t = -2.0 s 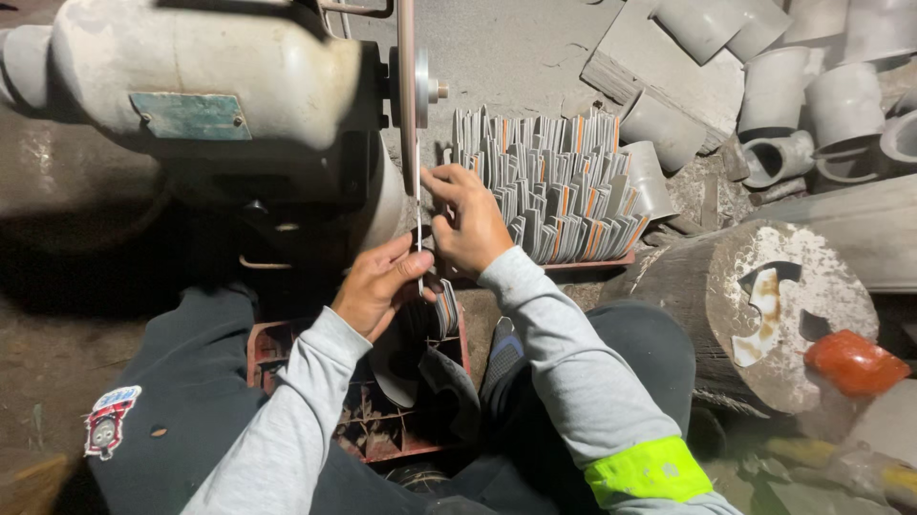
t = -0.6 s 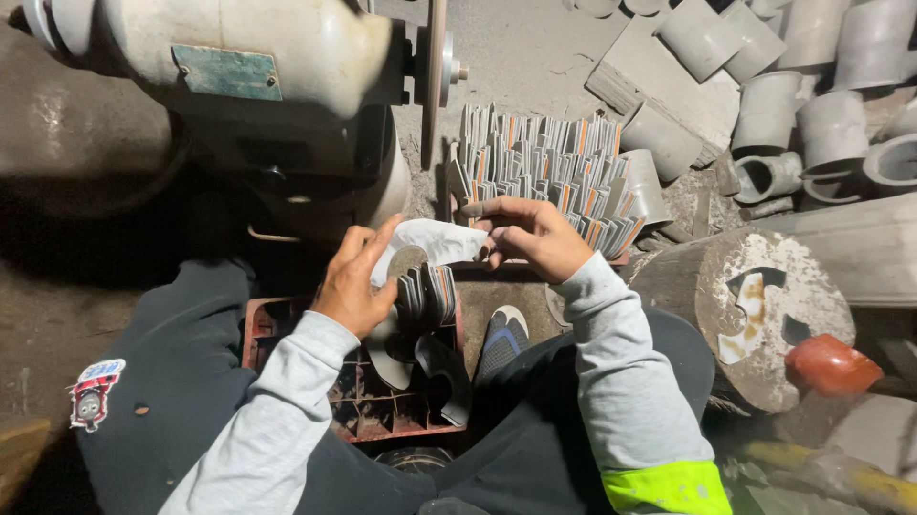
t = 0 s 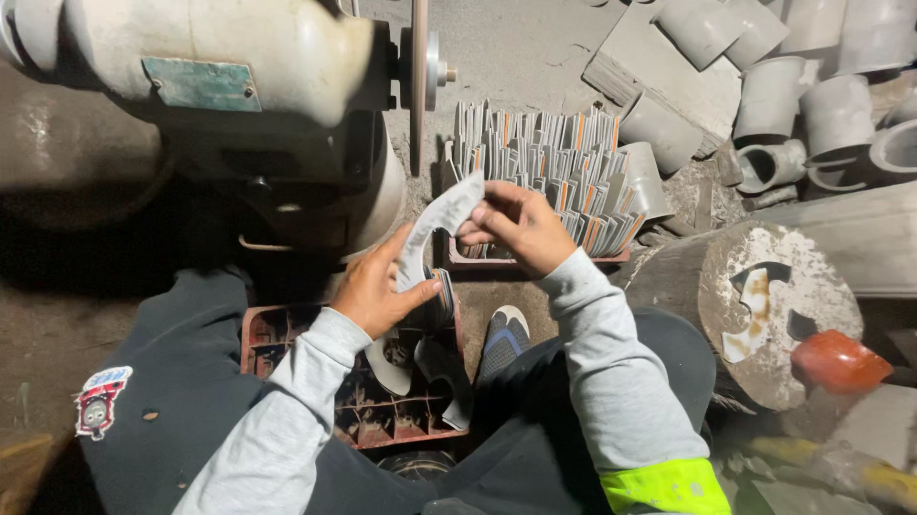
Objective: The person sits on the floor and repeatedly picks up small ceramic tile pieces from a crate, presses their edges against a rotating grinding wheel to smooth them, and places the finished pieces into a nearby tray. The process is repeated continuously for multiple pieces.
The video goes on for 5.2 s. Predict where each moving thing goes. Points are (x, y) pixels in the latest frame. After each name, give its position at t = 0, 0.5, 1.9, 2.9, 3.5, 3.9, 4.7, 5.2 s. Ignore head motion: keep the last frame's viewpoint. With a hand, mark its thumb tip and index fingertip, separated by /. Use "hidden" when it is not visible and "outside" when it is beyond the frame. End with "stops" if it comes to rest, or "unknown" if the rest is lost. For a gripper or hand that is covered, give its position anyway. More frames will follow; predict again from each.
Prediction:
curved white-grey tile piece: (433, 225) (417, 199) (425, 178) (434, 277) (430, 177) (431, 197) hidden hidden
left hand: (434, 285)/(408, 227) (423, 218)/(437, 201) (427, 232)/(430, 221) (393, 316)/(395, 270) (431, 228)/(438, 210) (434, 262)/(444, 246) (385, 315)/(371, 280) (385, 323)/(373, 298)
right hand: (478, 212)/(464, 195) (442, 198)/(422, 150) (449, 186)/(434, 137) (501, 271)/(514, 221) (448, 187)/(439, 131) (451, 220)/(439, 156) (471, 365)/(467, 346) (459, 352)/(456, 347)

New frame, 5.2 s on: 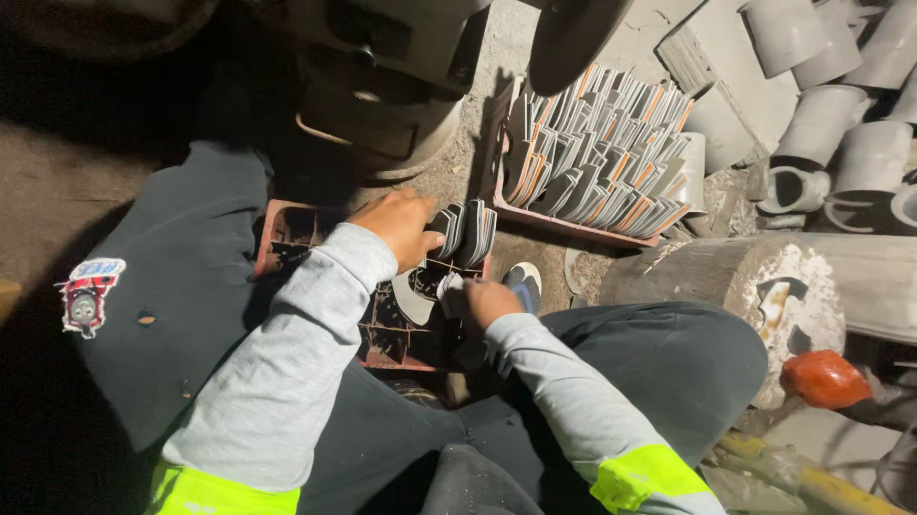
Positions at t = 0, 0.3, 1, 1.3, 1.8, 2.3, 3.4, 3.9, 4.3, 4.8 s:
curved white-grey tile piece: hidden hidden (494, 243) (421, 237) (414, 236) (407, 295) (415, 289) (410, 260) (468, 231) (485, 223)
stack of dark curved tile pieces: (458, 308) (464, 306) (487, 324) (460, 315) (473, 307) (483, 267) (469, 274) stops
left hand: (440, 240)/(428, 211) (439, 238)/(425, 205) (482, 254)/(493, 254) (383, 225)/(393, 213) (376, 224)/(388, 210) (393, 259)/(382, 257) (404, 260)/(385, 253) (403, 242)/(382, 243) (466, 223)/(459, 220) (485, 206)/(488, 227)
right hand: (473, 292)/(470, 286) (419, 305)/(414, 288) (542, 231)/(529, 220) (457, 313)/(485, 272) (473, 316)/(493, 303) (494, 279)/(496, 255) (458, 298)/(485, 267) (464, 285)/(480, 287) (505, 242)/(501, 231) (527, 220)/(518, 204)

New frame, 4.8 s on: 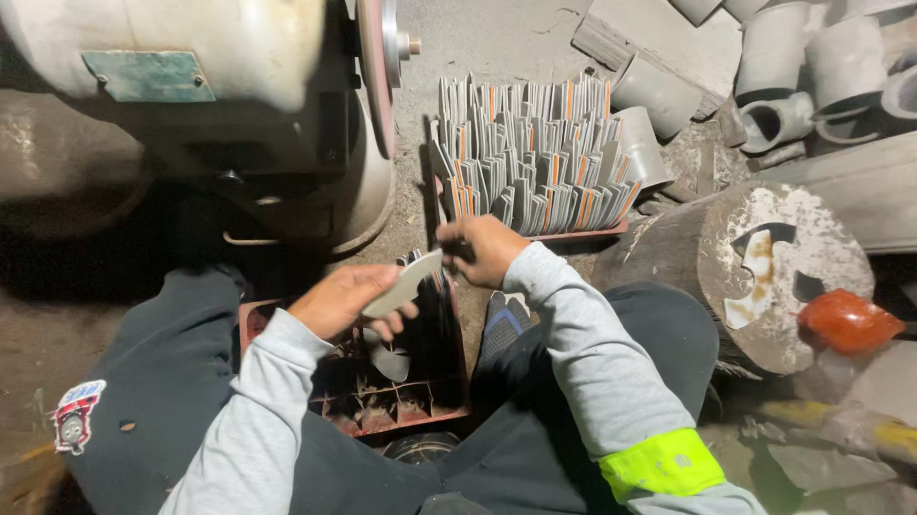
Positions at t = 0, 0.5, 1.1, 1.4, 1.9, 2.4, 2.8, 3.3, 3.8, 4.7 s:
curved white-grey tile piece: (407, 282) (375, 301) (375, 287) (382, 286) (382, 284) (429, 200) (403, 163) (399, 190) (419, 194) (411, 203)
left hand: (391, 271)/(412, 284) (362, 256)/(377, 265) (360, 249)/(377, 253) (369, 262)/(375, 250) (378, 284)/(382, 255) (419, 272)/(408, 216) (412, 209)/(420, 191) (409, 266)/(410, 240) (410, 268)/(404, 226) (407, 281)/(401, 234)
right hand: (452, 264)/(440, 251) (386, 349)/(403, 342) (377, 342)/(393, 317) (368, 347)/(389, 319) (433, 305)/(405, 278) (421, 244)/(436, 183) (425, 163)/(408, 108) (435, 206)/(407, 155) (435, 195)/(422, 163) (437, 209)/(410, 175)

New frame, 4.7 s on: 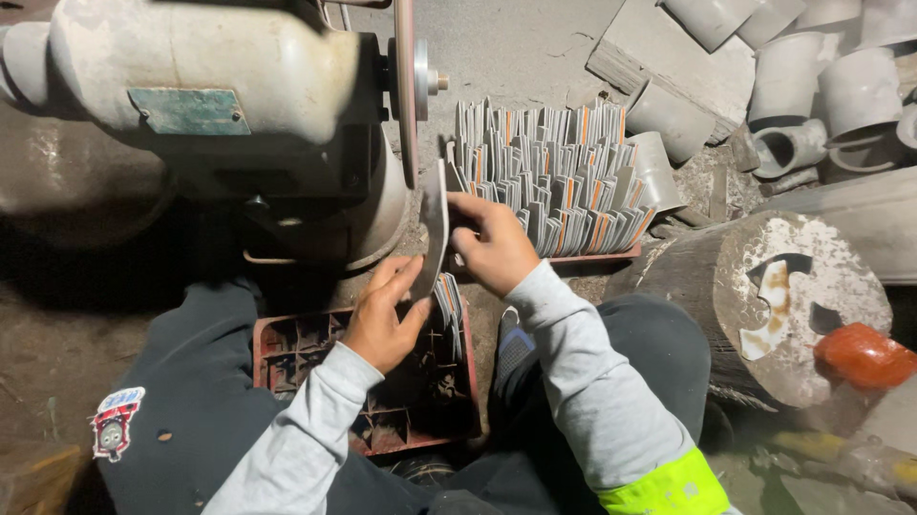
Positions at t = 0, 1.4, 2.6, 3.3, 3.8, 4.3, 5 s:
curved white-grey tile piece: (434, 229) (407, 293) (469, 221) (425, 190) (450, 246) (425, 182) (456, 226)
left hand: (427, 303)/(422, 258) (410, 300)/(375, 275) (438, 294)/(411, 255) (426, 237)/(428, 210) (422, 312)/(424, 267) (432, 239)/(434, 216) (431, 297)/(425, 248)
right hand: (459, 235)/(433, 202) (429, 294)/(439, 296) (480, 233)/(479, 223) (449, 195)/(433, 147) (462, 255)/(449, 234) (446, 183)/(430, 141) (467, 232)/(452, 218)

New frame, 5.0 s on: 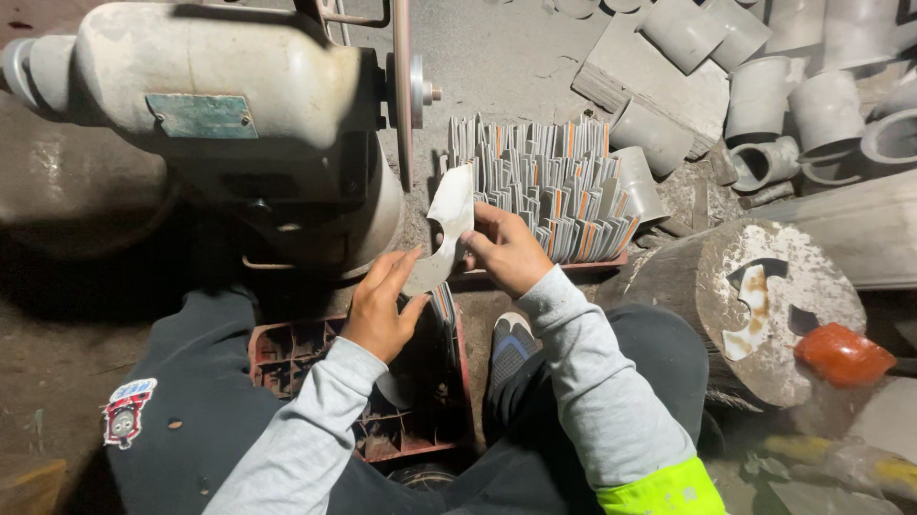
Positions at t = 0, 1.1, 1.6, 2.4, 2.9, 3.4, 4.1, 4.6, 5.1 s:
curved white-grey tile piece: (449, 229) (416, 244) (420, 202) (436, 245) (429, 244) (419, 202) (417, 242) (419, 213) (416, 237)
left hand: (425, 298)/(418, 251) (418, 312)/(417, 273) (425, 250)/(431, 226) (456, 317)/(448, 292) (437, 297)/(413, 230) (427, 239)/(427, 225) (427, 298)/(395, 245) (435, 267)/(438, 232) (427, 295)/(389, 239)
right hand: (460, 234)/(444, 221) (446, 261)/(417, 224) (440, 212)/(424, 161) (459, 299)/(441, 254) (467, 220)/(458, 201) (444, 188)/(424, 147) (462, 239)/(439, 213) (440, 207)/(420, 167) (470, 241)/(445, 219)

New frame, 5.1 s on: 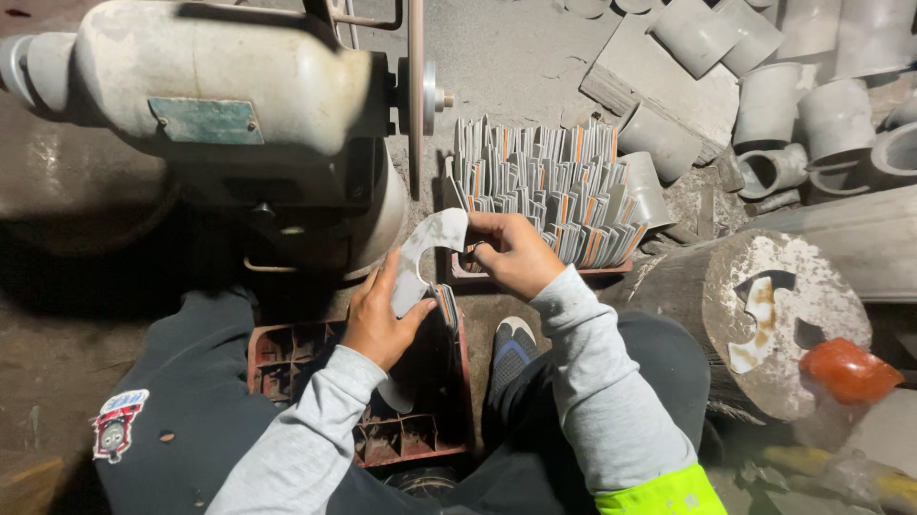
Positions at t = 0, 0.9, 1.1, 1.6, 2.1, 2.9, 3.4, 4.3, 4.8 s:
curved white-grey tile piece: (421, 246) (429, 254) (430, 264) (455, 224) (427, 192) (420, 262) (427, 221) (423, 330) (435, 414)
curved grey tile piece: (391, 389) (391, 389) (391, 389) (391, 389) (391, 389) (391, 389) (391, 389) (391, 389) (374, 350)
left hand: (431, 305)/(393, 247) (396, 301)/(395, 237) (396, 304)/(401, 238) (447, 306)/(425, 243) (436, 244)/(439, 214) (368, 317)/(387, 277) (423, 294)/(431, 261) (403, 371)/(393, 328) (387, 375)/(387, 370)
right hand: (477, 251)/(451, 229) (479, 238)/(451, 240) (458, 268)/(451, 270) (460, 245)/(470, 225) (450, 201)/(432, 155) (452, 290)/(434, 264) (451, 239)/(429, 189) (446, 332)/(440, 309) (450, 394)/(438, 385)

